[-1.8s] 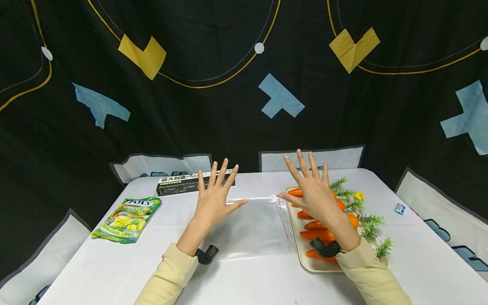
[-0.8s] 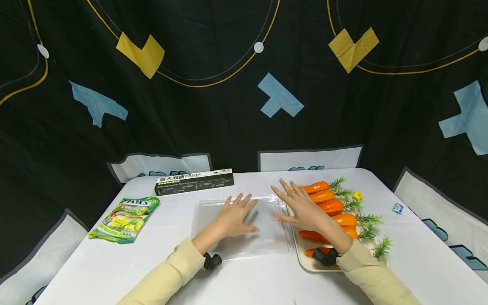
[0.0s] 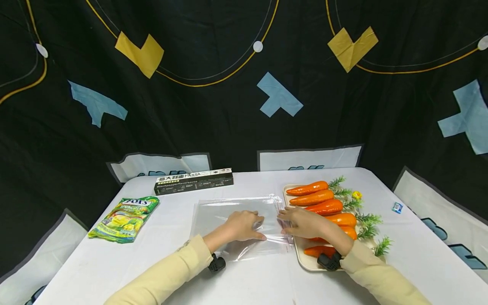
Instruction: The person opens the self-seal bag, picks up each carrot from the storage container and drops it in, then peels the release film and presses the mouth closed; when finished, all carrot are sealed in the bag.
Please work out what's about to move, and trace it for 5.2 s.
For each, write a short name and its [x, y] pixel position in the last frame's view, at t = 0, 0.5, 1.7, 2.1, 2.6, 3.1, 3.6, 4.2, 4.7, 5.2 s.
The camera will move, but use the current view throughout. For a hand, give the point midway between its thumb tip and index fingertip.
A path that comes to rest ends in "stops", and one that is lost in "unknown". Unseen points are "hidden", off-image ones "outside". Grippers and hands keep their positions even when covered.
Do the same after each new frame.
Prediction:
left hand: [259, 228] [256, 226] [258, 220] [260, 215] [260, 214] [260, 214] [256, 209] [244, 203] stops
right hand: [274, 223] [273, 224] [273, 213] [273, 211] [275, 212] [274, 211] [277, 210] [276, 215] [282, 208] [296, 183]

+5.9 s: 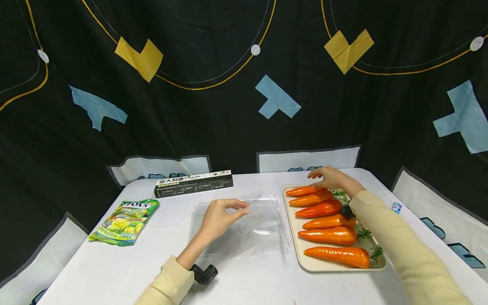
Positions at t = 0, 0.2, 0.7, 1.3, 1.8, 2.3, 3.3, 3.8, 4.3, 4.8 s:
orange carrot with green top: [307, 191] [307, 191] [306, 189] [306, 190] [307, 178] [302, 174] [287, 215] [268, 226] [264, 233] [265, 237]
right hand: [303, 183] [306, 183] [307, 185] [308, 187] [308, 177] [305, 175] [292, 211] [272, 224] [268, 229] [271, 230]

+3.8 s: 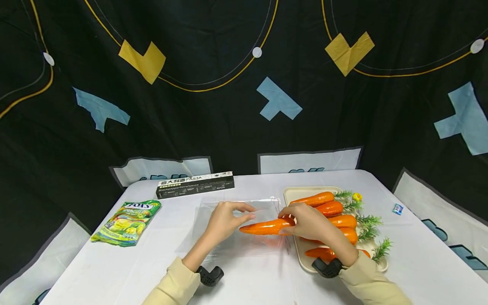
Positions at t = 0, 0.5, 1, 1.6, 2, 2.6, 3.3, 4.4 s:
orange carrot with green top: [268, 227] [265, 234] [265, 238] [266, 237] [263, 236] [249, 233] [237, 232] [237, 234]
right hand: [273, 225] [269, 231] [272, 231] [292, 235] [292, 231] [278, 227] [262, 225] [295, 212]

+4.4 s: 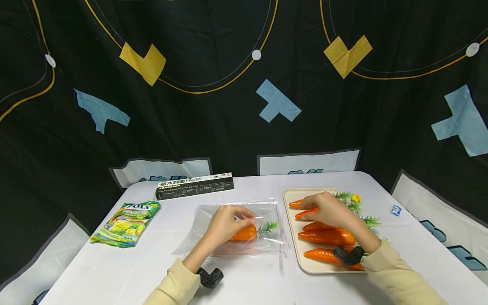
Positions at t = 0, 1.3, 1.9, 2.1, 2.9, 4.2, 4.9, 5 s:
orange carrot with green top: [308, 202] [312, 202] [311, 201] [311, 201] [313, 185] [293, 227] [263, 241] [260, 243]
right hand: [294, 213] [314, 195] [313, 198] [313, 197] [316, 183] [298, 224] [269, 236] [266, 238]

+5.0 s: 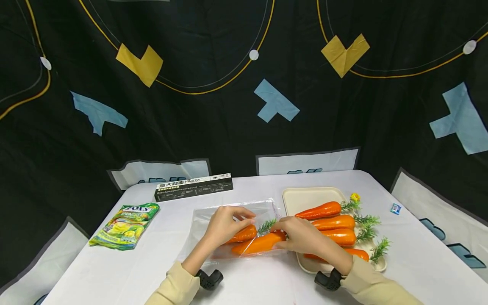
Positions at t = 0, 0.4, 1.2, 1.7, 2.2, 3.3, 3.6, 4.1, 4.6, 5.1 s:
orange carrot with green top: [259, 244] [255, 244] [255, 245] [253, 245] [241, 247] [223, 249] stops
right hand: [266, 239] [262, 241] [284, 237] [283, 234] [270, 235] [254, 236] [263, 235] [274, 259] stops

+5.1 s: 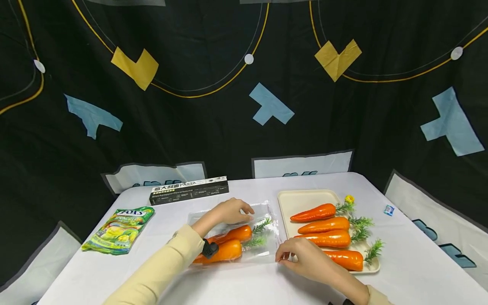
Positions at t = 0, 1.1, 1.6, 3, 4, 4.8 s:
clear self-seal plastic bag: [231, 236] [230, 238] [233, 238] [234, 223] [240, 224] [240, 225]
orange carrot with green top: [230, 236] [230, 236] [228, 233] [218, 233] [230, 237] [232, 238]
orange carrot with green top: [218, 253] [218, 256] [227, 256] [237, 250] [246, 248] [247, 248]
left hand: [247, 216] [249, 211] [235, 199] [217, 178] [239, 181] [242, 183]
right hand: [273, 260] [273, 250] [276, 227] [281, 195] [264, 174] [264, 173]

